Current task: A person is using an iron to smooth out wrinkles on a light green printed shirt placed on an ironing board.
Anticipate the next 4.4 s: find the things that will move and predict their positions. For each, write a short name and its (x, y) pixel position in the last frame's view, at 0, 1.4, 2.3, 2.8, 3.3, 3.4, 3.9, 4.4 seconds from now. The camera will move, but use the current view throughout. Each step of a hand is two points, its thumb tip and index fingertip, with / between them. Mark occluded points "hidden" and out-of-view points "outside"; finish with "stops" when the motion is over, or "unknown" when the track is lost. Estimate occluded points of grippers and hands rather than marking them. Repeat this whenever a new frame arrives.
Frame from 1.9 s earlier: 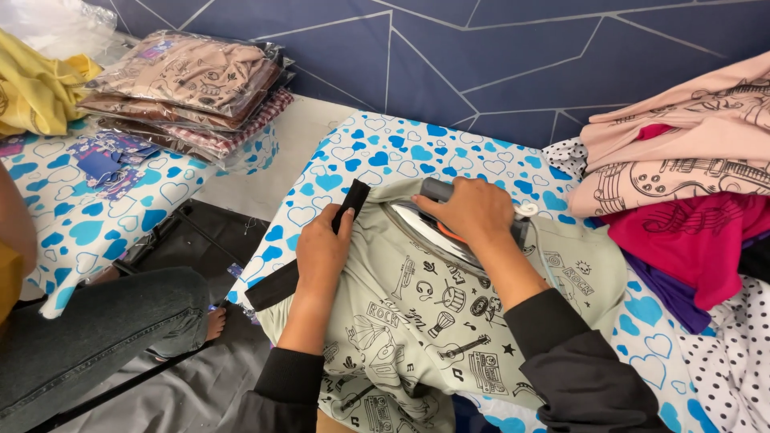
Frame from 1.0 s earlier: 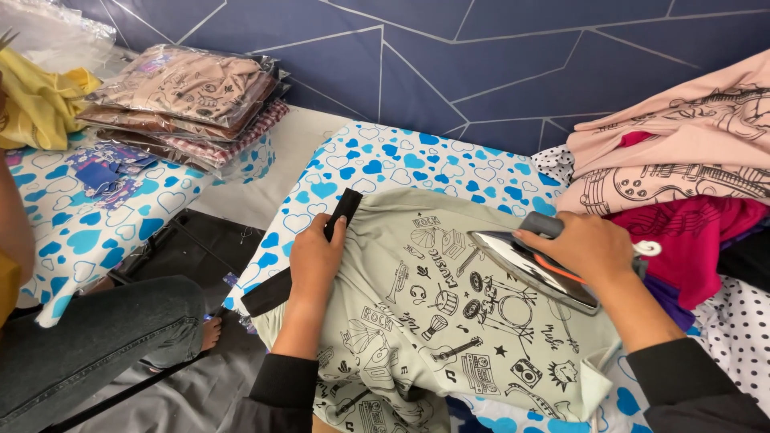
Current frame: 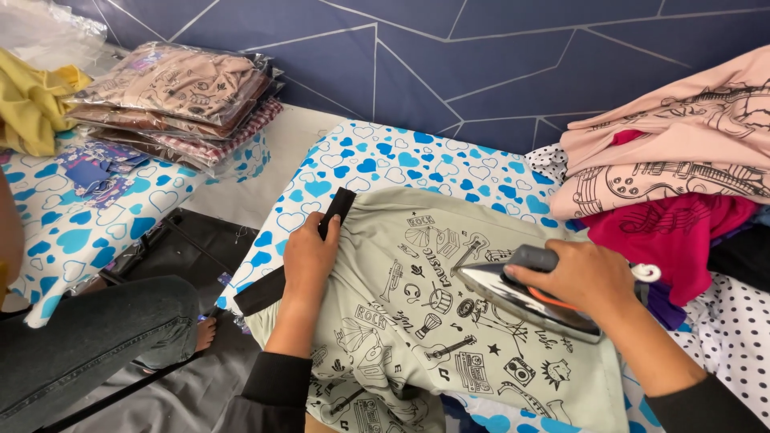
grey and orange clothes iron: (537, 295) (538, 245) (481, 231) (457, 226) (509, 242) (523, 246) (572, 263) (576, 266)
right hand: (508, 270)/(548, 268) (506, 211)/(550, 214) (453, 195)/(495, 197) (432, 186)/(469, 193) (488, 200)/(532, 213) (501, 204)/(546, 220) (556, 212)/(606, 239) (564, 215)/(608, 246)

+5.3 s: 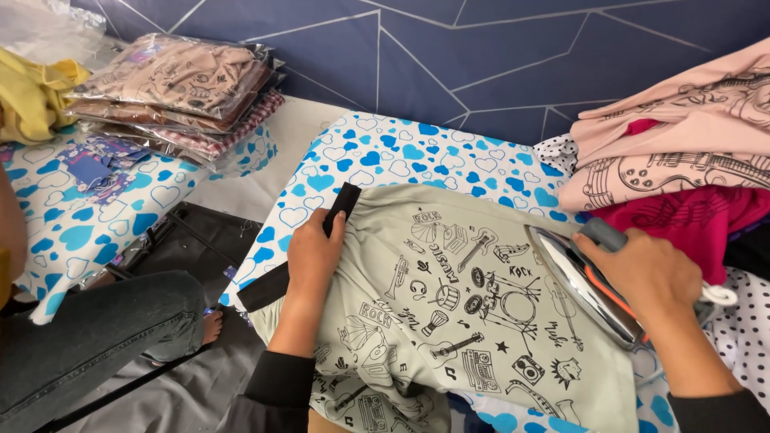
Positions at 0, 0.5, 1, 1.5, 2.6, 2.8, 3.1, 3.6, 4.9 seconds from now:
grey and orange clothes iron: (592, 284) (588, 287) (579, 282) (557, 285) (532, 294) (545, 310) (545, 309) (538, 298) (483, 270)
right hand: (575, 232)/(624, 261) (566, 234)/(610, 257) (557, 238)/(599, 251) (529, 256)/(563, 251) (504, 258)/(547, 257) (520, 274)/(561, 282) (524, 287)/(561, 274) (516, 281)/(551, 264) (459, 251)/(491, 235)

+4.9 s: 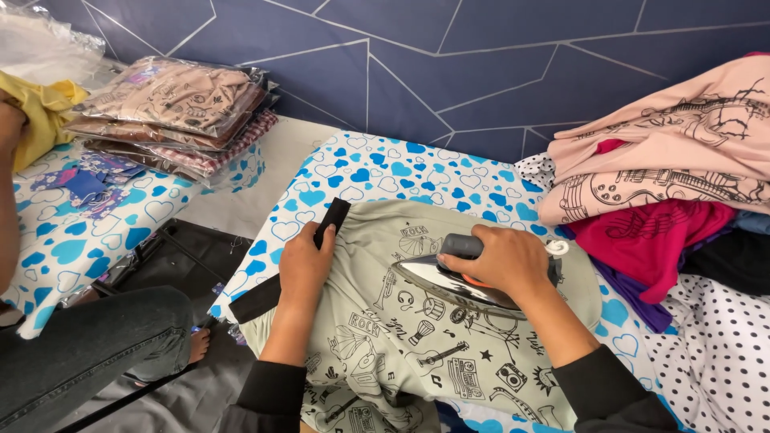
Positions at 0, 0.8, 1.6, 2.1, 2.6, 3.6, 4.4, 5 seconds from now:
grey and orange clothes iron: (467, 279) (465, 249) (446, 240) (426, 237) (435, 239) (478, 254) (421, 244) (461, 263)
right hand: (444, 261)/(475, 246) (435, 220)/(476, 219) (417, 211)/(457, 212) (394, 207)/(435, 204) (402, 212)/(444, 207) (454, 225)/(494, 222) (389, 220)/(427, 213) (435, 239)/(471, 227)

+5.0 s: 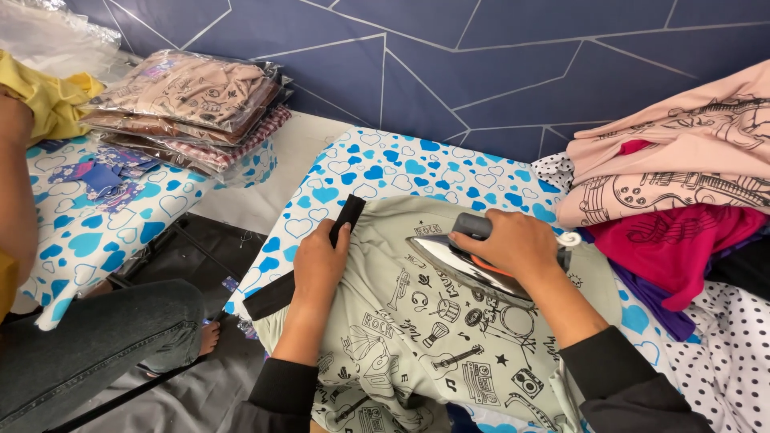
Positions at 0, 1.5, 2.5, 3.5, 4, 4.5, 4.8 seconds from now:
grey and orange clothes iron: (476, 265) (451, 250) (456, 251) (451, 263) (443, 259) (445, 249) (441, 256)
right hand: (451, 240)/(487, 228) (424, 226)/(460, 216) (428, 229)/(464, 220) (422, 243)/(455, 232) (413, 239)/(447, 226) (410, 227)/(449, 218) (413, 231)/(451, 218)

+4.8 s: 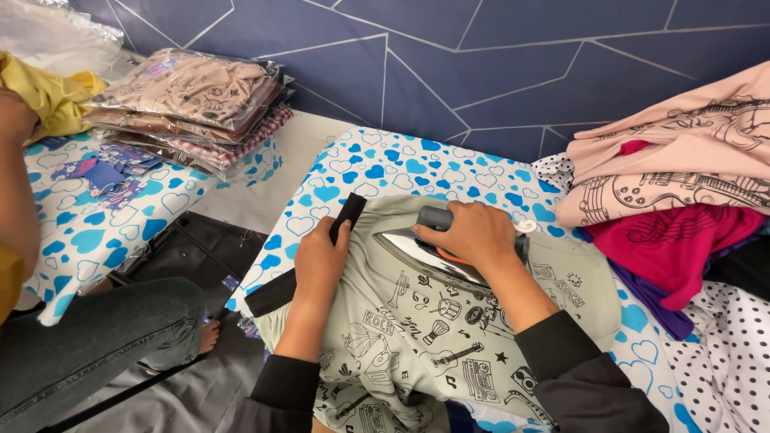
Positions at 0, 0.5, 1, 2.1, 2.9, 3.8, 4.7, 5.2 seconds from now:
grey and orange clothes iron: (440, 254) (442, 243) (446, 238) (436, 244) (436, 262) (470, 257) (529, 303) (540, 325)
right hand: (412, 229)/(450, 217) (414, 222)/(452, 211) (412, 211)/(451, 205) (402, 224)/(438, 211) (411, 248)/(440, 228) (446, 236)/(477, 224) (509, 281)/(539, 269) (528, 315)/(553, 293)

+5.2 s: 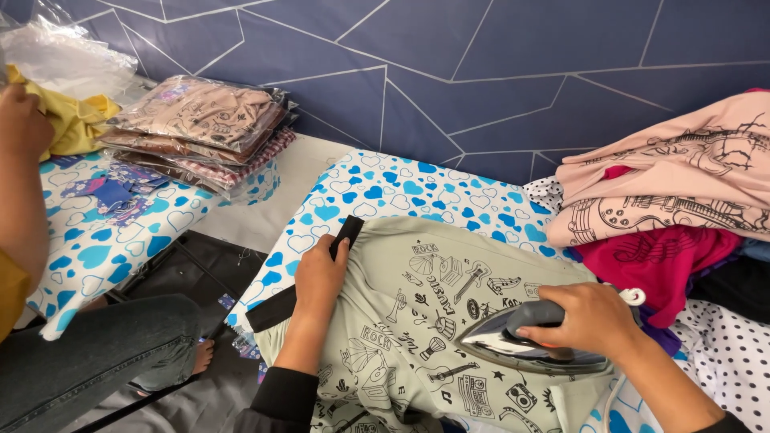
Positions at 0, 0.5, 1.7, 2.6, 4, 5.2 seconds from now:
grey and orange clothes iron: (534, 343) (495, 339) (461, 289) (509, 296) (434, 262) (495, 272)
right hand: (523, 332)/(546, 311) (478, 336)/(503, 307) (439, 273)/(466, 259) (487, 269)/(519, 260) (401, 237)/(441, 233) (471, 240)/(507, 237)

